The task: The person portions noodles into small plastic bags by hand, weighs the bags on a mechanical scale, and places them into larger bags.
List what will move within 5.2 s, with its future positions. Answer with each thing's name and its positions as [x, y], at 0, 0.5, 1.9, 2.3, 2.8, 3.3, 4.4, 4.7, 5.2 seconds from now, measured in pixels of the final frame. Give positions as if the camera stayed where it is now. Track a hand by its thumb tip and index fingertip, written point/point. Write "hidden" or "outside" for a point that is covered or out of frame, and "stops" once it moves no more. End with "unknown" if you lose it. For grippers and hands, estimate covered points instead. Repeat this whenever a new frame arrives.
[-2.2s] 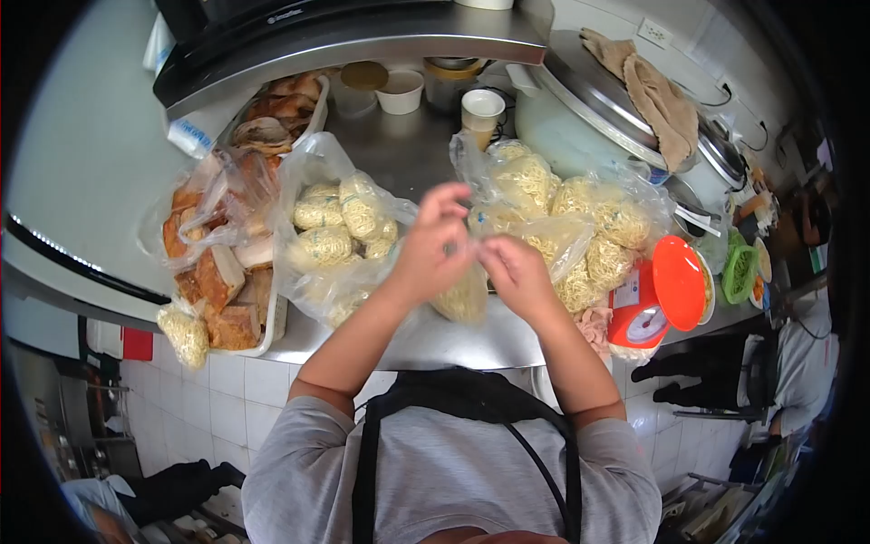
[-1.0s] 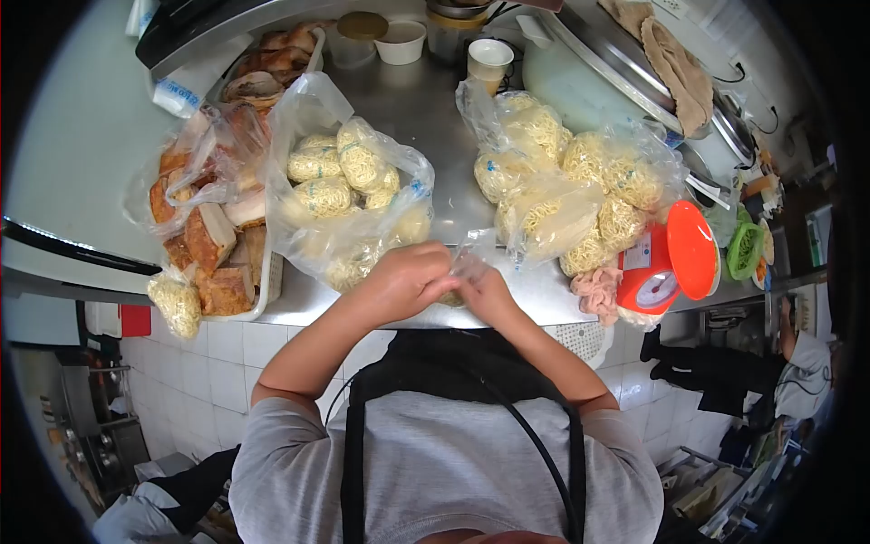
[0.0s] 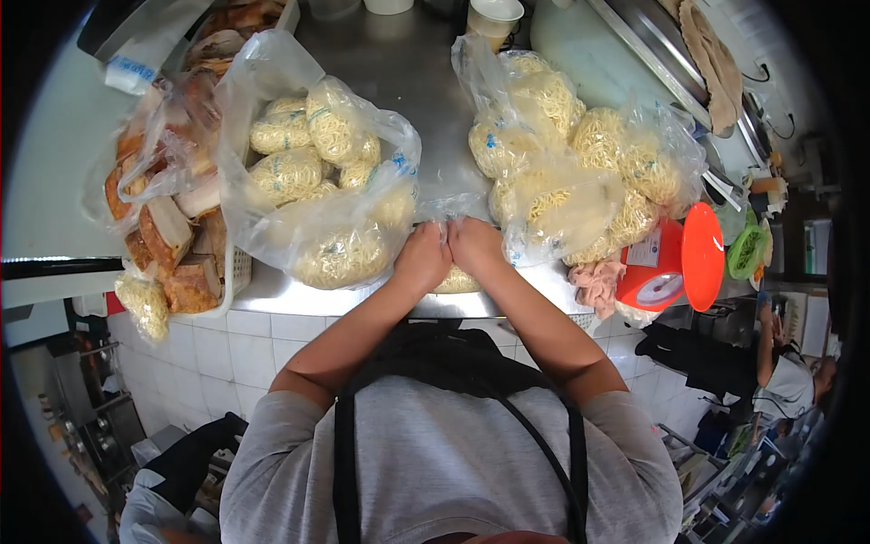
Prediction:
small clear bag of noodles: [454, 272] [451, 267] [334, 183] [345, 184] stops
small clear bag of noodles: [544, 103] [544, 103] [544, 103] [524, 91] [487, 141] [458, 180] [506, 316] [454, 286] [456, 272]
large plastic bag of noodle portions: [319, 174] [319, 174] [284, 161] [311, 157] [319, 158] [320, 168] stops
left hand: [446, 239]/[442, 231] [453, 287]/[443, 257] [378, 236]/[370, 232] [364, 220]/[356, 214] [366, 218]/[356, 214] [380, 228]/[326, 162] [427, 233]/[426, 232] [428, 264]/[424, 251] [450, 296]/[452, 285]
right hand: [449, 224]/[457, 236] [452, 278]/[459, 270] [350, 208]/[328, 197] [503, 50]/[517, 40] [456, 91]/[455, 89] [472, 133]/[441, 101] [565, 269]/[568, 255] [459, 314]/[499, 259] [462, 295]/[460, 286]

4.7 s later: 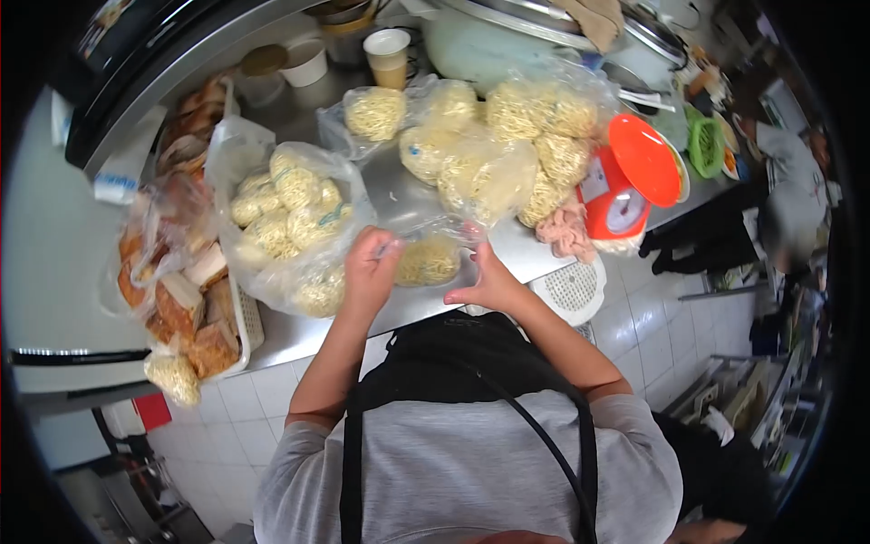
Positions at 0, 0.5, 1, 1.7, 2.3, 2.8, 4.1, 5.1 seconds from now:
small clear bag of noodles: [427, 260] [434, 260] [440, 257] [441, 249] [355, 190] [266, 172] stops
small clear bag of noodles: [514, 109] [514, 109] [514, 109] [514, 109] [514, 109] [514, 109] [454, 72] [402, 190]
large plastic bag of noodle portions: [288, 218] [288, 218] [288, 218] [288, 218] [288, 218] [290, 211] [311, 214] [299, 212]
left hand: [400, 251]/[394, 242] [436, 282]/[434, 271] [430, 229]/[417, 229] [435, 263]/[422, 251] [257, 159]/[197, 142] [205, 119]/[213, 119] [288, 164]/[286, 158] [385, 185]/[382, 171]
right hand: [442, 285]/[457, 227] [447, 278]/[442, 271] [435, 221]/[442, 228] [448, 258]/[465, 255] [368, 179]/[371, 148] [278, 173]/[258, 161] [471, 55]/[446, 55] [431, 186]/[408, 172]

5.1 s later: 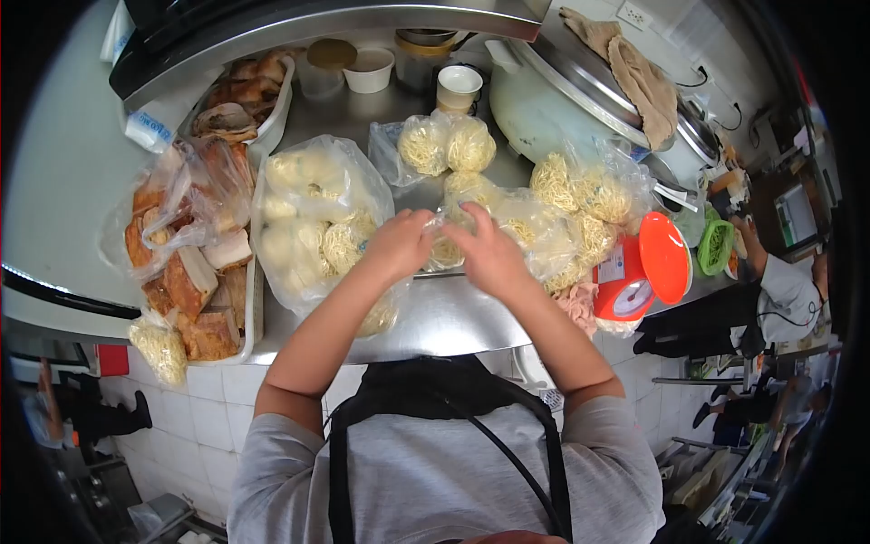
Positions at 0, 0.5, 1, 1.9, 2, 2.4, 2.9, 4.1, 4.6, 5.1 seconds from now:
small clear bag of noodles: [446, 245] [430, 238] [458, 267] [454, 297] [456, 306] [454, 307] [451, 304] [327, 176] [309, 194] [309, 194]
large plastic bag of noodle portions: [324, 231] [324, 231] [324, 231] [324, 231] [324, 231] [324, 231] [324, 231] [312, 216] [334, 218] [330, 217]
left hand: [427, 232]/[426, 216] [430, 270]/[430, 249] [434, 265]/[429, 262] [442, 335]/[447, 303] [447, 335]/[450, 320] [444, 275]/[439, 279] [455, 321]/[441, 291] [286, 115]/[291, 116] [327, 188]/[330, 180] [328, 193]/[332, 185]
right hand: [472, 247]/[455, 227] [455, 259]/[457, 258] [517, 285]/[518, 278] [458, 324]/[454, 315] [459, 333]/[458, 329] [448, 258]/[457, 273] [457, 299]/[463, 294] [297, 206]/[277, 195] [529, 192]/[531, 189] [531, 204]/[539, 199]

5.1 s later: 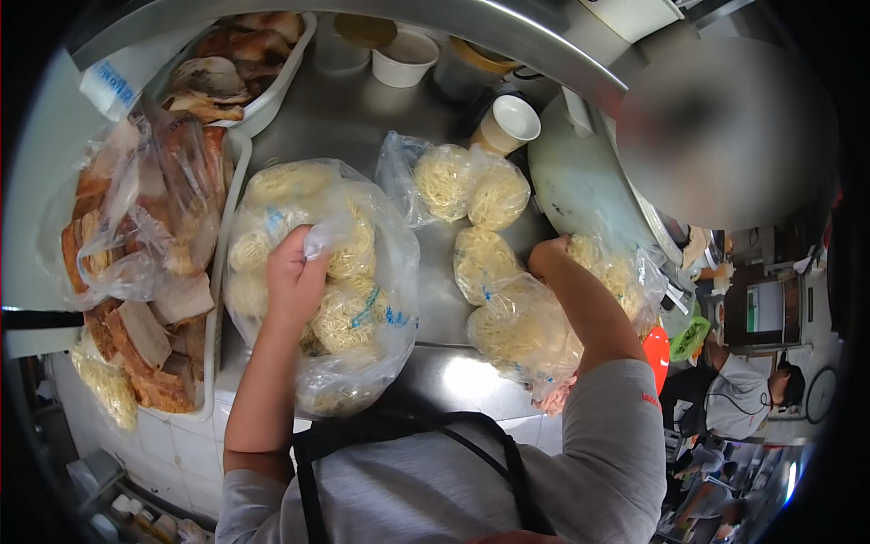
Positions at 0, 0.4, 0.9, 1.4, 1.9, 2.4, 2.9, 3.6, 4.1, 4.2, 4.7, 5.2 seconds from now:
large plastic bag of noodle portions: [324, 282] [318, 287] [309, 333] [309, 330] [317, 189] [337, 117] stops
empty large plastic bag with blue print: hidden hidden hidden hidden hidden hidden [85, 68] hidden hidden hidden hidden [256, 483]
left hand: [327, 248]/[334, 239] [326, 237]/[327, 235] [310, 210]/[311, 212] [315, 403]/[268, 381] [343, 269]/[342, 225] [325, 185]/[320, 130] [104, 68]/[93, 72] unknown
right hand: [539, 272]/[546, 267] [387, 368]/[372, 314] [342, 451]/[330, 443] [307, 348]/[311, 352] [317, 103]/[325, 100] [330, 34]/[342, 12] [427, 218]/[446, 130] [379, 399]/[355, 325] [268, 440]/[228, 370] [260, 445]/[220, 376] [172, 489]/[133, 349] [317, 492]/[308, 493]

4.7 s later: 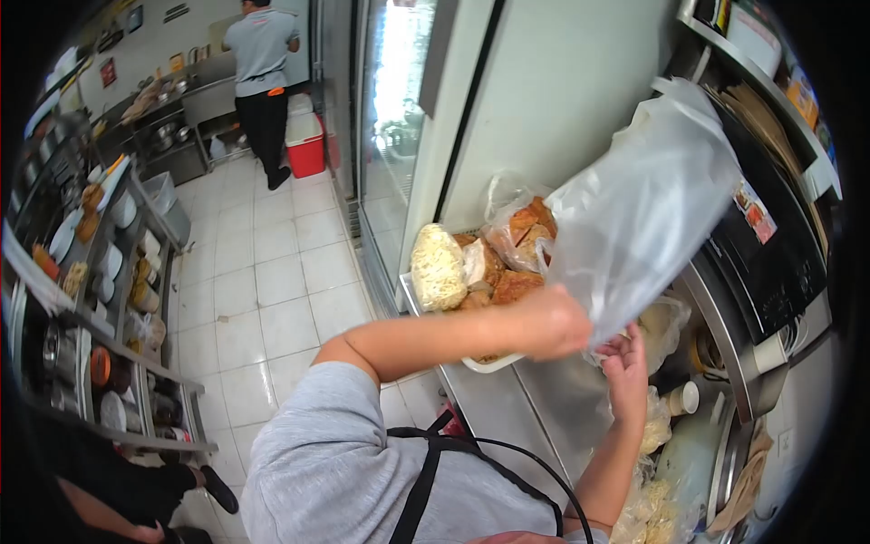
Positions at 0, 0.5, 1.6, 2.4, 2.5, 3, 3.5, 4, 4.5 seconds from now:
empty large plastic bag with blue print: [639, 218] [499, 441] [267, 363] [263, 365] [278, 351] [240, 349] [290, 369] [349, 432] [531, 477]
left hand: [581, 346]/[570, 338] [491, 448]/[497, 444] [288, 381]/[288, 352] [258, 335]/[258, 344] [230, 316]/[228, 324] [275, 360]/[276, 356] [247, 332]/[257, 324] [295, 353]/[308, 352] [518, 453]/[537, 449]
right hand: [607, 358]/[619, 321] [562, 444]/[570, 436] [295, 393]/[303, 380] [334, 370]/[338, 383] [382, 373]/[386, 390] [305, 368]/[319, 331] [364, 388]/[362, 371] [410, 484]/[405, 468] [570, 444]/[570, 437]

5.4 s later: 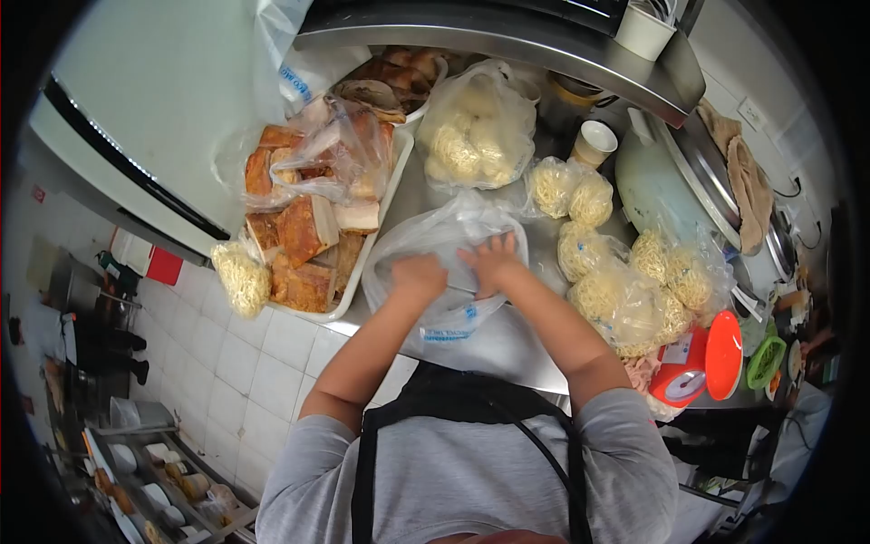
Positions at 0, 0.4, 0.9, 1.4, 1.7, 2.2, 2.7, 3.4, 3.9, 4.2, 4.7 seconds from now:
small clear bag of noodles: [612, 302] [612, 302] [612, 302] [625, 299] [576, 317] [554, 314] [560, 316] [574, 302] [545, 303] [543, 298] [539, 330]
empty large plastic bag with blue print: [446, 265] [437, 250] [461, 257] stops
left hand: [451, 273]/[429, 249] [446, 201]/[425, 181] [566, 253]/[572, 215] [610, 266]/[604, 261] [560, 288]/[563, 282] [527, 323]/[526, 317] [535, 304]/[529, 300] [545, 270]/[532, 269] [540, 277]/[538, 274] [534, 311]/[544, 278] [537, 329]/[531, 326]
right hand: [483, 299]/[467, 248] [453, 290]/[435, 272] [664, 304]/[681, 300] [699, 282]/[700, 270] [643, 294]/[644, 284] [562, 344]/[553, 321] [607, 331]/[601, 329] [643, 305]/[656, 291] [560, 302]/[559, 285] [559, 306]/[557, 289] [557, 319]/[554, 326]

